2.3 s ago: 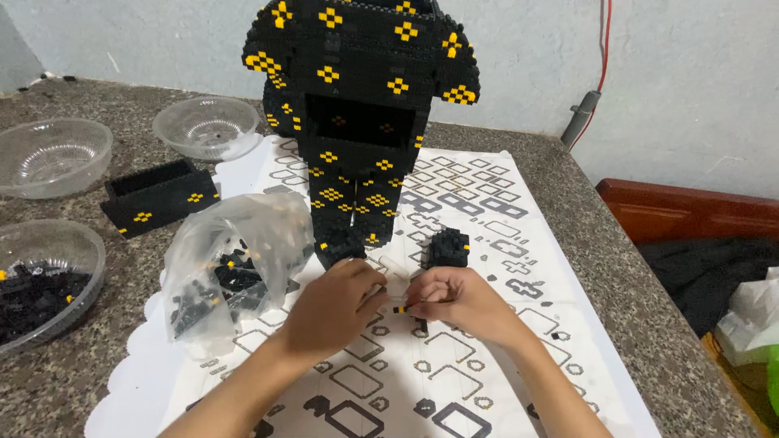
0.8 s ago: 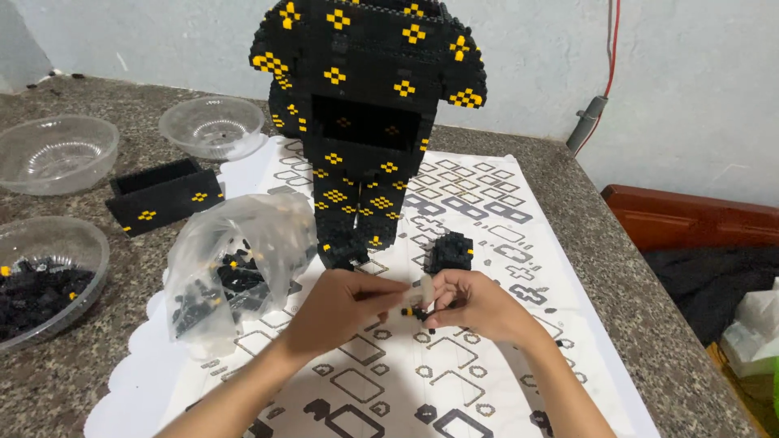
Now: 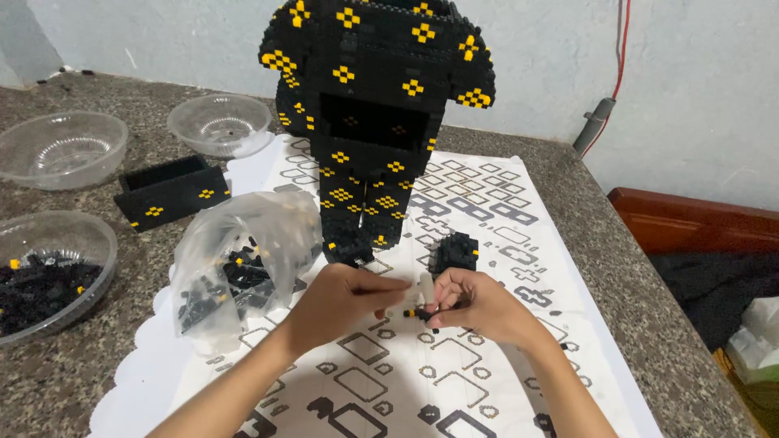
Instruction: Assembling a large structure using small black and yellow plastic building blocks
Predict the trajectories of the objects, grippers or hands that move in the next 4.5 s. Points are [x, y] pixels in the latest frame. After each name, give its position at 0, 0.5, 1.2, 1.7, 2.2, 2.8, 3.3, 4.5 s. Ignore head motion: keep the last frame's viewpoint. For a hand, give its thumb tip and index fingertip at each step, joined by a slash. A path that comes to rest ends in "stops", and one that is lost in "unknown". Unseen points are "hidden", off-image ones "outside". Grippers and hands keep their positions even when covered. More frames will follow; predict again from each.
translucent white plastic mini hammer: [416, 292] [410, 297] [411, 295] [412, 274] [409, 305] [391, 254] [394, 289] [371, 313]
left hand: [398, 299]/[407, 285] [393, 300]/[401, 295] [394, 303]/[404, 296] [390, 289]/[399, 272] [390, 311]/[401, 304] [365, 277]/[382, 268] [379, 288]/[387, 286] [337, 243]/[341, 233]

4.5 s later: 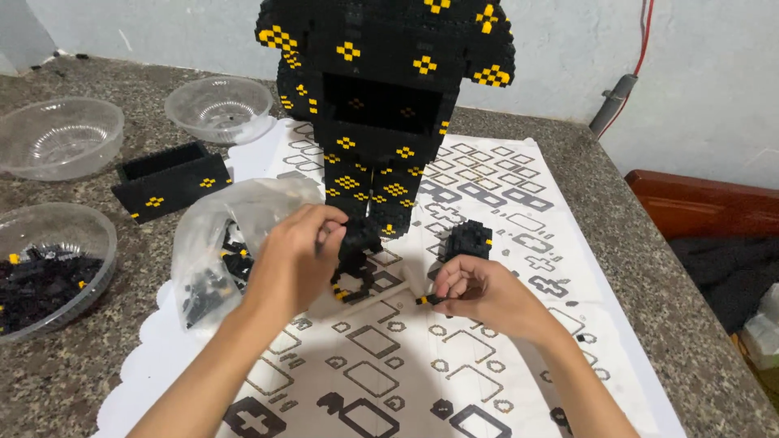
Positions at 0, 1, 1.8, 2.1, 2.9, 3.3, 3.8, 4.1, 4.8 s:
small black and yellow block assembly: [431, 299] [436, 275] [439, 270] [439, 268] [442, 265] stops
clear plastic bag of blocks: [239, 249] [239, 249] [239, 249] [239, 249] [239, 249] [239, 249] [239, 249] [239, 249] [248, 262]
left hand: [344, 234]/[348, 223] [333, 303]/[337, 293] [335, 300]/[347, 283] [338, 292]/[348, 281] [348, 294]/[357, 280] [344, 295]/[351, 284] [342, 285]/[349, 281] [348, 274]/[355, 276] [215, 211]/[204, 240]
right hand: [438, 310]/[434, 291] [441, 293]/[438, 269] [447, 288]/[449, 265] [447, 286]/[449, 263] [448, 282]/[449, 246] [448, 284]/[448, 248] [448, 285]/[447, 249] [451, 285]/[449, 253] [456, 280]/[445, 254]

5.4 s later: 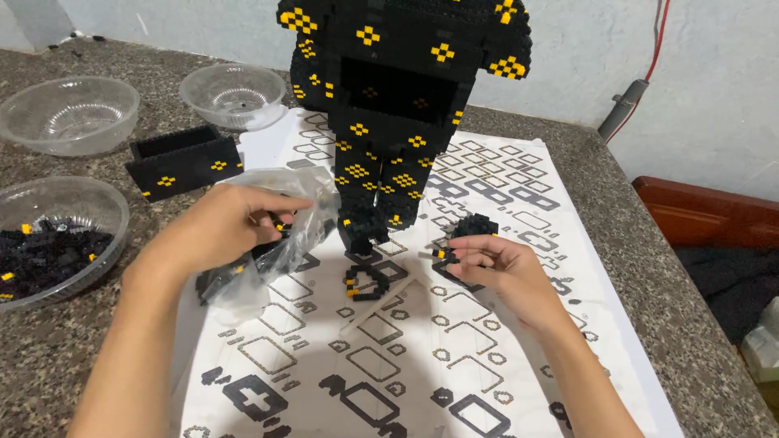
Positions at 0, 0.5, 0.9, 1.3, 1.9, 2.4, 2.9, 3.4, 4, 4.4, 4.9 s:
left hand: [269, 235]/[314, 210] [252, 244]/[300, 209] [252, 241]/[289, 203] [257, 247]/[288, 205] [329, 223]/[348, 216] [394, 249]/[399, 238] [397, 253]/[405, 245] [398, 255]/[406, 250] [404, 262]/[412, 258] stops

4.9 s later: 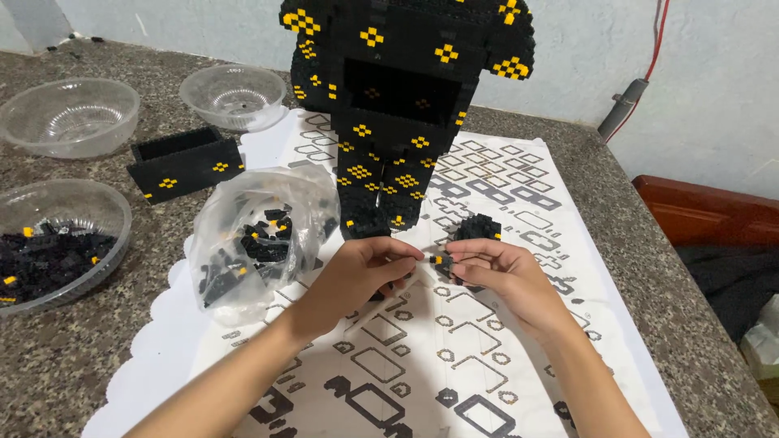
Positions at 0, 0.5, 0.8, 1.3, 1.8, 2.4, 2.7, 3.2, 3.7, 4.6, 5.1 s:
small black and yellow block assembly: [443, 262] [441, 263] [439, 264] [438, 267] [438, 268] [437, 268] [438, 268] [439, 270] [438, 270] [437, 273] [441, 280]
left hand: [414, 266]/[421, 260] [412, 267]/[418, 261] [414, 268]/[420, 257] [413, 270]/[419, 260] [416, 273]/[419, 260] [416, 270]/[420, 257] [417, 271]/[421, 256] [419, 271]/[423, 258] [419, 273]/[422, 259] [418, 273]/[422, 264] [426, 281]/[429, 267]
right hand: [457, 274]/[451, 250] [455, 274]/[447, 251] [452, 277]/[443, 253] [450, 278]/[442, 254] [450, 278]/[439, 252] [450, 281]/[441, 251] [448, 283]/[441, 249] [449, 283]/[443, 248] [449, 283]/[442, 249] [447, 288]/[439, 253] [449, 291]/[436, 256]

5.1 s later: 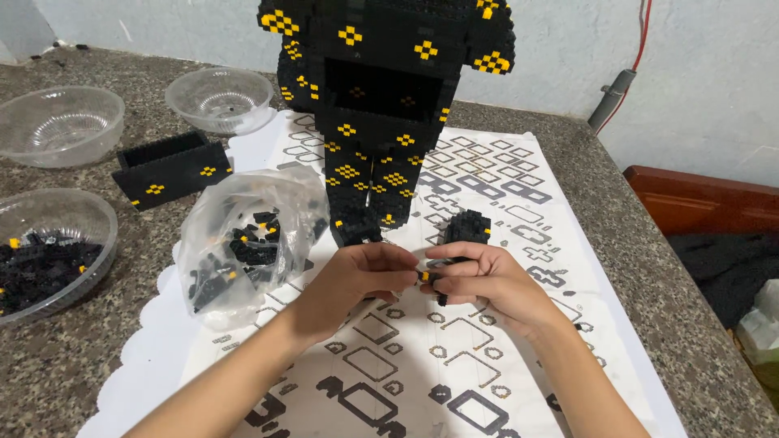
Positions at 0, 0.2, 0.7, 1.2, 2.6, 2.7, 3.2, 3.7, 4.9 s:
small black and yellow block assembly: [430, 277] [430, 278] [431, 275] [434, 289] [427, 294] stops
translucent white plastic mini hammer: [372, 308] [372, 308] [372, 308] [405, 277] [421, 274] [422, 276] [419, 273] [414, 288] [414, 280]
left hand: [415, 278]/[418, 264] [412, 280]/[416, 266] [414, 276]/[413, 267] [399, 282]/[398, 274] [411, 275]/[418, 280] [412, 274]/[422, 276] [408, 278]/[416, 279] [403, 289]/[414, 281] [404, 285]/[411, 276]
right hand: [438, 287]/[425, 253] [438, 287]/[424, 253] [439, 284]/[429, 253] [448, 298]/[436, 284] [437, 314]/[431, 286] [438, 314]/[430, 286] [442, 300]/[428, 284] stops

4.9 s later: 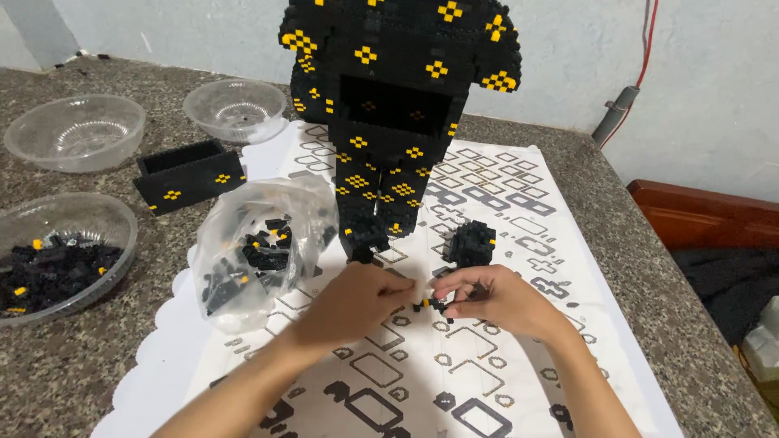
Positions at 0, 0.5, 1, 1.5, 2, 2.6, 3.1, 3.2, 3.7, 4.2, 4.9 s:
small black and yellow block assembly: [432, 304] [431, 304] [429, 301] [432, 315] [438, 316] [448, 310] [450, 307] [450, 308] [449, 308] [446, 308] [447, 302]
translucent white plastic mini hammer: [421, 288] [424, 278] [422, 265] [418, 278] hidden hidden hidden hidden hidden hidden hidden
tiny black brick: [416, 308] [415, 306] [415, 299] [420, 319] [426, 321] hidden hidden hidden hidden hidden hidden
left hand: [411, 293]/[418, 284] [410, 283]/[422, 273] [404, 276]/[416, 258] [410, 296]/[412, 304] [420, 323]/[422, 313] [428, 308]/[434, 303] [433, 305]/[441, 297] [434, 304]/[442, 296] [433, 303]/[444, 295] [428, 305]/[442, 293] [426, 301]/[438, 290]
right hand: [446, 314]/[433, 292] [447, 314]/[435, 291] [441, 310]/[431, 290] [446, 321]/[440, 307] [460, 322]/[436, 305] [464, 324]/[443, 304] [465, 323]/[453, 306] [464, 323]/[454, 307] [460, 323]/[450, 305] [447, 326]/[448, 304] [455, 324]/[442, 293]

